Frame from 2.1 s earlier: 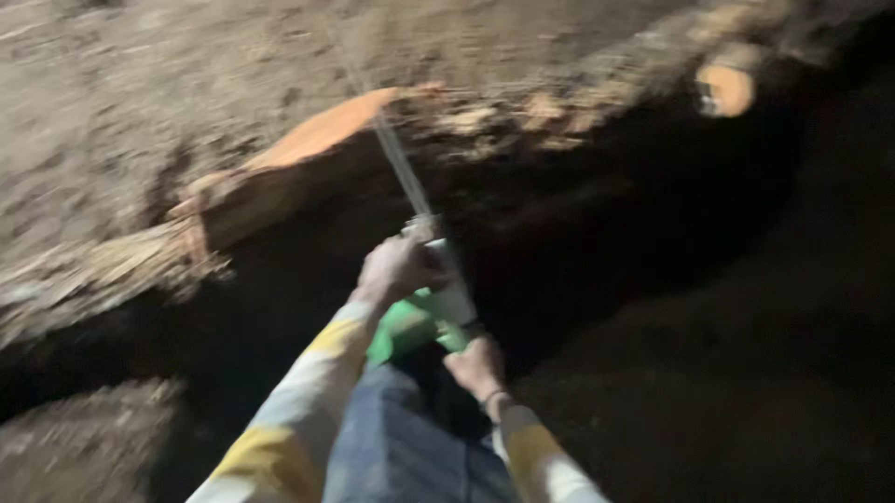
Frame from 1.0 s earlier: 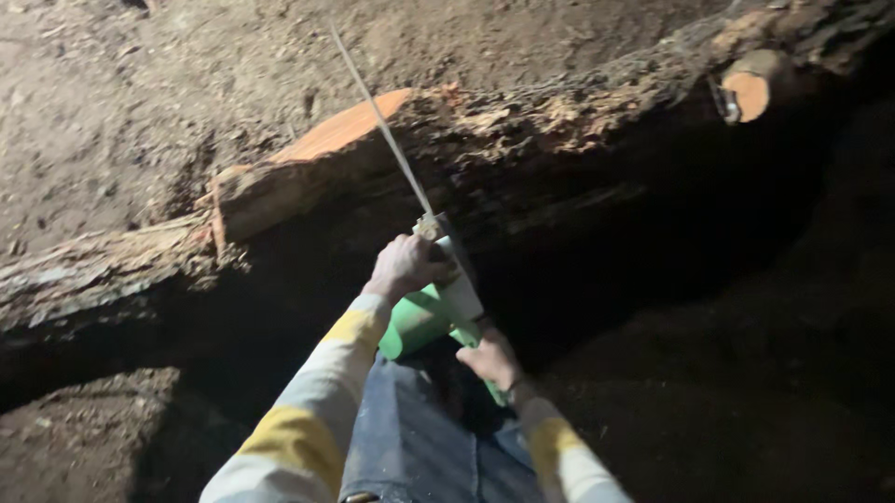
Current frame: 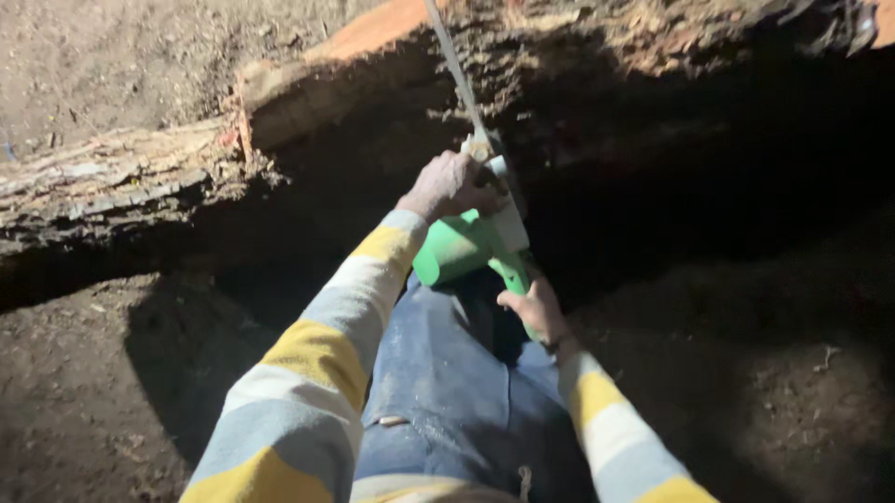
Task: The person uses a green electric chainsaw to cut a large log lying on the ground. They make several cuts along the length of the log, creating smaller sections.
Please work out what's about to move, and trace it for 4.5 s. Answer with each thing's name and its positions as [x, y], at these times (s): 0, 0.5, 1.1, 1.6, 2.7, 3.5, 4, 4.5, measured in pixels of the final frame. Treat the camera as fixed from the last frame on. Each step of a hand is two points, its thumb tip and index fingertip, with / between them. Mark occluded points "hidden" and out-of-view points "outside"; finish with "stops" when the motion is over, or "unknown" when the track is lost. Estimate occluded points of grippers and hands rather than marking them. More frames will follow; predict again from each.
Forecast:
green electric chainsaw: [484, 226] [482, 225] [470, 158] [470, 181] [467, 189] [462, 181] [452, 184] [452, 184]
left hand: [494, 198]/[485, 179] [484, 198]/[469, 184] [469, 129]/[456, 104] [468, 159]/[454, 133] [461, 149]/[451, 123] [422, 287]/[404, 267] [456, 195]/[416, 155] [474, 206]/[436, 173]
right hand: [499, 300]/[500, 275] [497, 283]/[499, 267] [468, 219]/[482, 214] [472, 237]/[478, 224] [464, 244]/[469, 239] [458, 247]/[462, 243] [455, 207]/[460, 236] [452, 196]/[469, 227]

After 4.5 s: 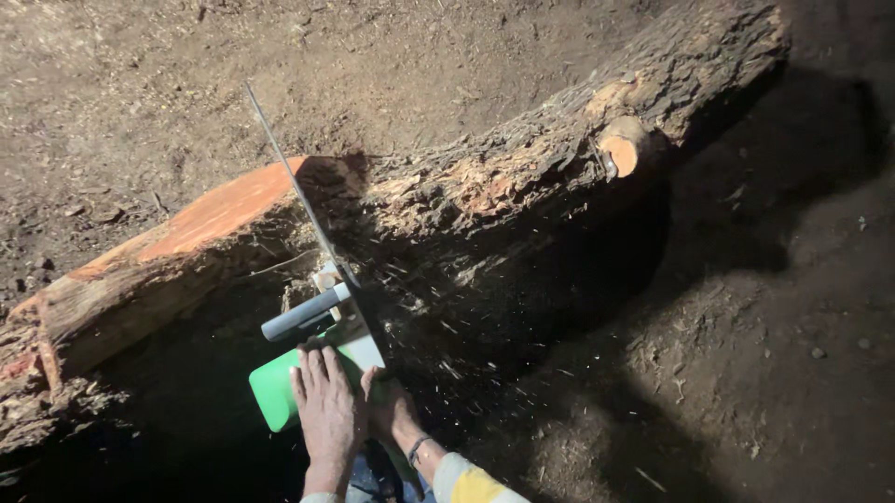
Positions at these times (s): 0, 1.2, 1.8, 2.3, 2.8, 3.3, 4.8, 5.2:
green electric chainsaw: [343, 352] [342, 317] [342, 337] [347, 334] [349, 328] [331, 305] [312, 267] [316, 269]
left hand: [372, 369]/[323, 346] [371, 346]/[332, 331] [328, 341]/[303, 311] [327, 277]/[325, 282] [328, 268]/[330, 274] [301, 238]/[302, 247] [291, 208]/[282, 209] [291, 207]/[286, 207]
right hand: [347, 367]/[370, 389] [373, 348]/[368, 360] [366, 392]/[370, 399] [355, 410]/[357, 400] [359, 404]/[351, 380] [343, 372]/[343, 370] [328, 346]/[341, 344] [335, 325]/[334, 344]

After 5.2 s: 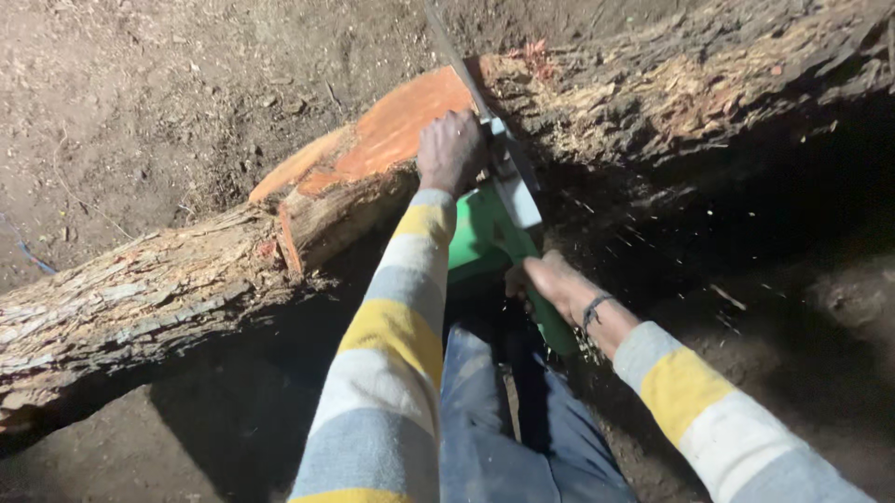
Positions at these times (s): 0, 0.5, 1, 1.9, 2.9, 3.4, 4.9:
green electric chainsaw: [498, 207] [495, 207] [491, 205] [500, 211] [528, 305] [527, 286] [499, 211]
left hand: [475, 134]/[468, 131] [456, 164]/[448, 156] [446, 156]/[447, 147] [453, 159]/[452, 159] [494, 265]/[492, 263] [476, 235]/[477, 236] [467, 165]/[449, 165]
right hand: [516, 270]/[512, 287] [505, 287]/[517, 285] [506, 283]/[515, 285] [516, 290]/[524, 290] [530, 357]/[535, 351] [537, 343]/[537, 343] [518, 251]/[519, 291]

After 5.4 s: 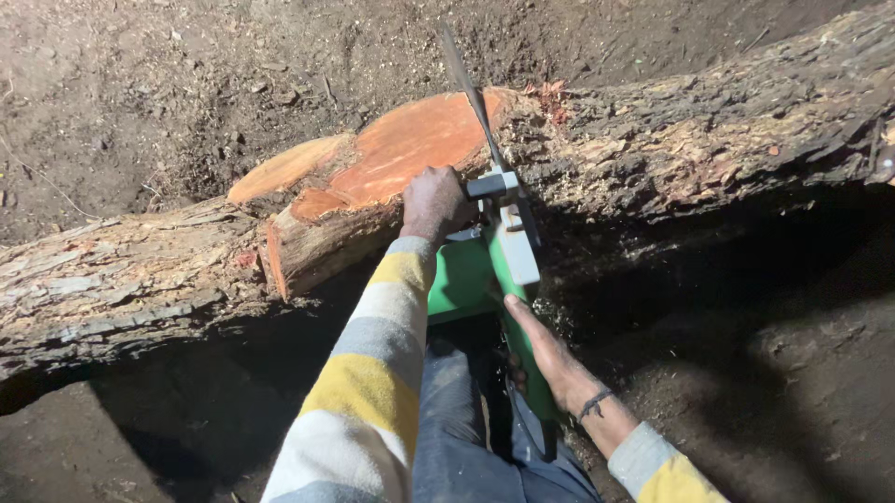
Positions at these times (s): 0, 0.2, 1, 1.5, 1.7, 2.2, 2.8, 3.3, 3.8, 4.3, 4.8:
green electric chainsaw: [495, 254] [497, 254] [521, 357] [510, 362] [510, 362] [507, 350] [515, 363] [531, 387] [529, 393] [520, 370] [500, 296]
left hand: [477, 204]/[450, 195] [473, 204]/[454, 194] [493, 317]/[482, 304] [500, 338]/[487, 333] [492, 326]/[488, 326] [491, 307]/[486, 305] [501, 313]/[496, 313] [517, 352]/[511, 349] [516, 350]/[512, 340] [511, 334]/[497, 317] [483, 233]/[472, 227]
right hand: [513, 301]/[510, 344] [512, 300]/[507, 340] [524, 419]/[530, 395] [507, 407]/[512, 413] [505, 406]/[511, 411] [500, 403]/[502, 404] [514, 416]/[514, 415] [528, 438]/[530, 422] [533, 449]/[539, 435] [529, 435]/[535, 437] [506, 361]/[514, 369]

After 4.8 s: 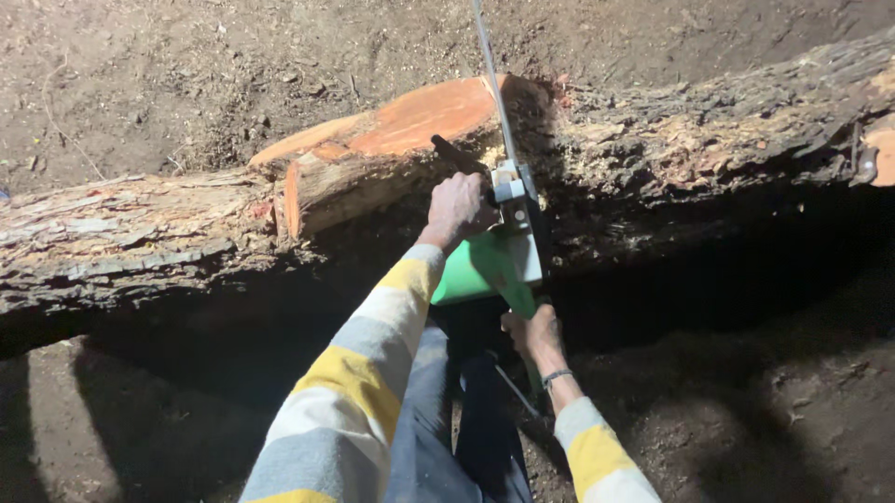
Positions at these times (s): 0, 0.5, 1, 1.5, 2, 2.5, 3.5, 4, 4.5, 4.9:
green electric chainsaw: [501, 254] [499, 247] [497, 227] [520, 327] [608, 441] [759, 502] outside outside outside outside
left hand: [487, 192]/[477, 186] [487, 185]/[468, 182] [485, 161]/[474, 162] [503, 270]/[494, 269] [645, 450]/[615, 426] outside/[832, 500] outside outside outside outside
right hand: [503, 320]/[511, 329] [506, 310]/[500, 318] [499, 300]/[510, 307] [518, 394]/[521, 388] [583, 490]/[584, 476] outside outside outside outside outside

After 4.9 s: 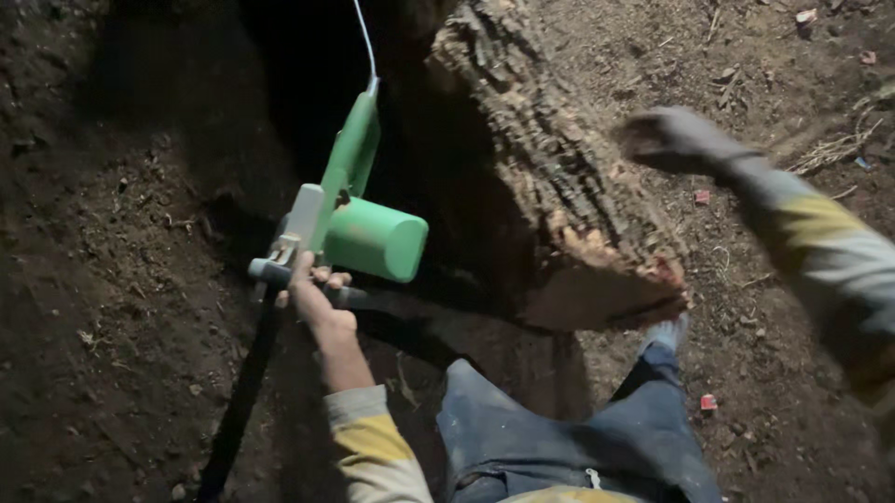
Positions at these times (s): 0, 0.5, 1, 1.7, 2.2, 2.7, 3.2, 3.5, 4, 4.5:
green electric chainsaw: [329, 224] [471, 174] [572, 107] outside outside outside outside outside outside outside
chainsaw power cord: [364, 31] [364, 31] [364, 31] outside outside outside outside outside outside outside
left hand: [306, 252]/[309, 265] [448, 203]/[450, 214] [554, 144]/[563, 161] outside outside outside outside outside outside outside
right hand: [630, 159]/[622, 137] [757, 140]/[735, 133] outside/[883, 28] outside outside outside outside outside outside outside

